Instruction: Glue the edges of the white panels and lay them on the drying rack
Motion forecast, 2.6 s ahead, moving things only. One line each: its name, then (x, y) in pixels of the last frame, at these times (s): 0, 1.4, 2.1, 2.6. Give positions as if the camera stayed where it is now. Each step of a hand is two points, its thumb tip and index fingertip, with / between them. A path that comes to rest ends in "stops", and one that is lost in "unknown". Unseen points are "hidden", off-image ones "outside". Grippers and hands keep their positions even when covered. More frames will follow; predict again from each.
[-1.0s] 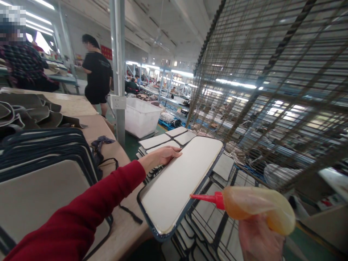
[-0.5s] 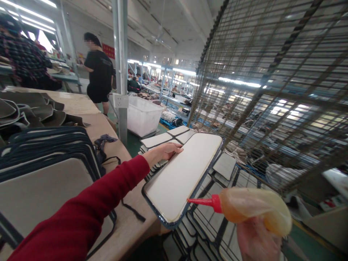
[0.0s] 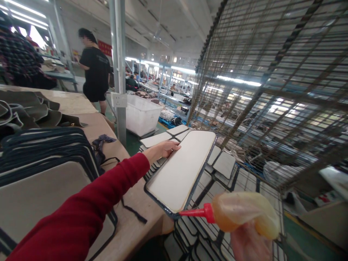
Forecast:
glue squeeze bottle with red nozzle: (238, 212) (271, 213) (305, 208) (283, 188)
white panel with dark edging: (182, 171) (219, 197) (233, 204) (218, 180)
left hand: (182, 149)/(183, 144) (220, 175)/(224, 165) (237, 183)/(238, 173) (221, 163)/(223, 157)
right hand: (245, 213)/(247, 200) (276, 215)/(288, 212) (319, 214)/(324, 214) (290, 193)/(301, 196)

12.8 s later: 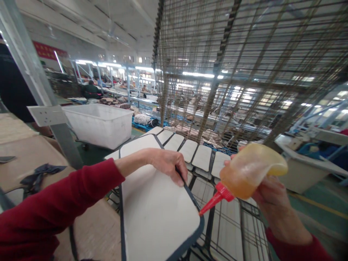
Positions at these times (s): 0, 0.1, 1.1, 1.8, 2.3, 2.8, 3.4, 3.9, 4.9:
glue squeeze bottle with red nozzle: hidden (251, 173) (255, 173) (250, 178) (253, 185) (254, 187) (257, 189) (256, 186) (243, 175)
white panel with dark edging: (155, 203) (154, 202) (151, 197) (150, 195) (149, 193) (147, 190) (147, 188) (151, 192) (162, 194)
left hand: (182, 188)/(186, 190) (181, 186)/(185, 188) (178, 170)/(169, 170) (176, 167)/(169, 169) (173, 165)/(169, 167) (171, 162)/(166, 165) (168, 158)/(163, 160) (168, 156)/(164, 159) (167, 159)/(162, 162)

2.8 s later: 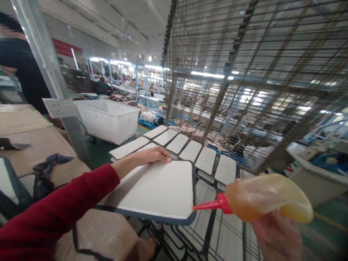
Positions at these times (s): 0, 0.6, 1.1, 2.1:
glue squeeze bottle with red nozzle: (262, 198) (266, 201) (264, 197) (249, 183)
white panel with dark edging: (147, 188) (147, 187) (151, 191) (162, 194)
left hand: (174, 163)/(168, 165) (170, 157)/(166, 160) (171, 156)/(167, 159) (169, 159)/(164, 162)
right hand: (266, 200)/(266, 185) (269, 201)/(275, 193) (269, 201)/(279, 197) (252, 183)/(266, 183)

